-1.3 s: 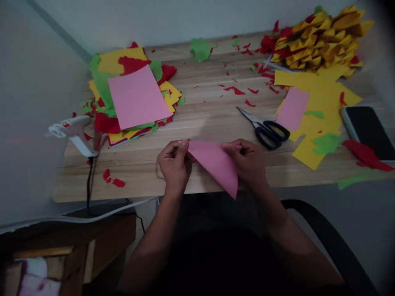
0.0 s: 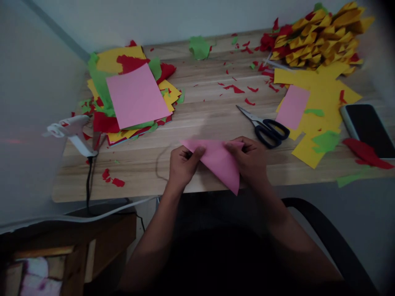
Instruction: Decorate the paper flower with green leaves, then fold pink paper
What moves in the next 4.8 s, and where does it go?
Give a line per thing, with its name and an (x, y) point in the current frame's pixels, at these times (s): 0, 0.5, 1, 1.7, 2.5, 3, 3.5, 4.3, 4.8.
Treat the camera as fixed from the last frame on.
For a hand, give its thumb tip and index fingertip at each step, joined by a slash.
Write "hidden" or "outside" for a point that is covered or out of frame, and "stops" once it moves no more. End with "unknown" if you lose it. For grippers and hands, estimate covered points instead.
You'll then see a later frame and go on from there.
pink paper folded into a triangle: (220, 161) (212, 164) (214, 175) (246, 158) (223, 171) (222, 179) (217, 198) (224, 204) (224, 205)
left hand: (206, 148)/(203, 156) (197, 144)/(191, 160) (212, 155)/(202, 169) (206, 161)/(206, 172) (217, 197)/(221, 182) (203, 188)/(206, 179) (217, 196)/(200, 154) (215, 189)/(211, 201) (208, 186)/(205, 204)
right hand: (225, 143)/(227, 151) (219, 148)/(221, 154) (201, 143)/(213, 153) (272, 127)/(271, 136) (253, 166)/(253, 155) (231, 197)/(224, 197) (227, 187)/(224, 168) (225, 188)/(232, 192) (226, 187)/(236, 197)

